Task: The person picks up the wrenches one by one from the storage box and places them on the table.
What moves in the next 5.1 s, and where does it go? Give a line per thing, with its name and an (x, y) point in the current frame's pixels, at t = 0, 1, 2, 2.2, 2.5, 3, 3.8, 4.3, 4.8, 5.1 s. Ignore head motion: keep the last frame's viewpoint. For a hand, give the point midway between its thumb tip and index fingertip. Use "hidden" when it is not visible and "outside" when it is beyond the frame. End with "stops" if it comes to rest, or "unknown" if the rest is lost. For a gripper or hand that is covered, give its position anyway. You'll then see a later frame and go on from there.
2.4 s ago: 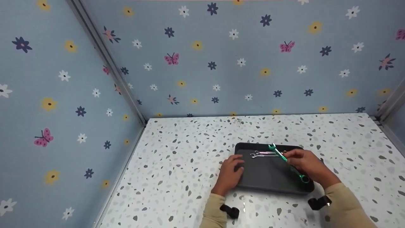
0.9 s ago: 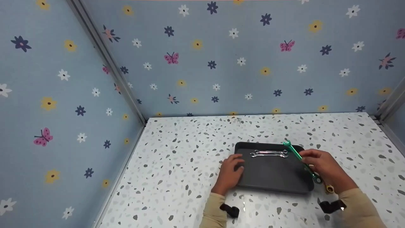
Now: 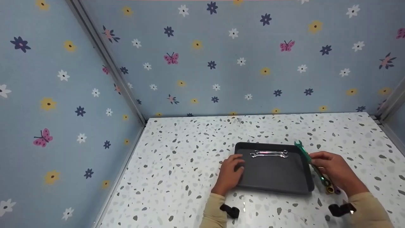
green wrench: (311, 162) (328, 166) (340, 168) (341, 169) (341, 170) (340, 174) (336, 175) stops
right hand: (304, 155) (318, 157) (330, 160) (331, 161) (332, 162) (330, 164) (329, 165) (332, 168) stops

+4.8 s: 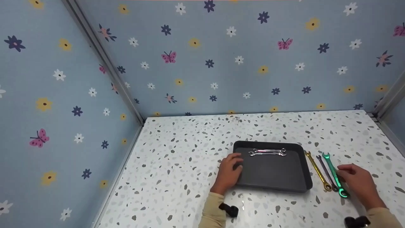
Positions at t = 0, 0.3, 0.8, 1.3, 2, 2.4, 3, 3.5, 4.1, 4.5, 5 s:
right hand: (332, 166) (331, 165) (333, 164) (336, 163) (335, 167) (336, 166) (324, 158) (313, 149) (297, 146) (292, 145) (287, 143)

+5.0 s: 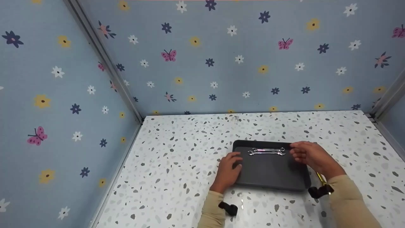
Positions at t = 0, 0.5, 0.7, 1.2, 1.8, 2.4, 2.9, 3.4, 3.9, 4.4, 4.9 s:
right hand: (287, 142) (284, 140) (283, 138) (278, 138) (270, 139) (268, 139) (266, 140) (264, 139) (264, 141) stops

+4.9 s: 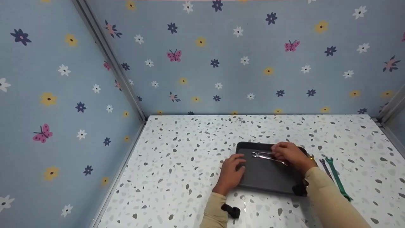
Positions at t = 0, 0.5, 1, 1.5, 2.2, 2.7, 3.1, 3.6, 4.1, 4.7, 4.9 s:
right hand: (267, 146) (266, 151) (264, 151) (262, 155) (264, 158) stops

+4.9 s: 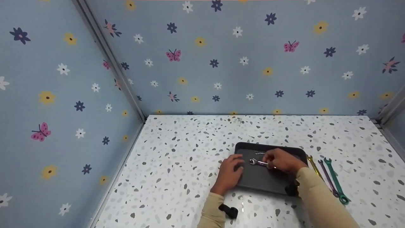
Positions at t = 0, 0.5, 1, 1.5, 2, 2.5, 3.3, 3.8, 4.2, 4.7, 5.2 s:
silver double open-ended wrench: (267, 165) (267, 163) (267, 162) (267, 162) (268, 161) (268, 158) (270, 156) (272, 154) (274, 153) (279, 153) (279, 153)
right hand: (262, 162) (262, 161) (262, 160) (262, 159) (263, 158) (263, 155) (264, 151) (265, 149) (267, 148) (271, 147) (273, 147)

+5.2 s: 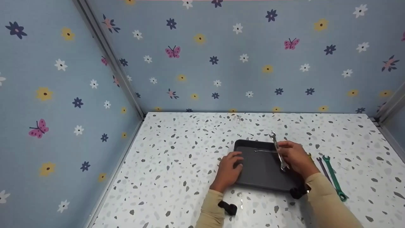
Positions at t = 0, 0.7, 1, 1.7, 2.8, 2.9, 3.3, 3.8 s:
silver double open-ended wrench: (278, 151) (285, 152) (287, 152) (290, 153) (302, 154) (304, 154) (309, 155) (317, 158)
right hand: (272, 144) (278, 144) (281, 145) (284, 146) (296, 147) (298, 147) (302, 148) (310, 151)

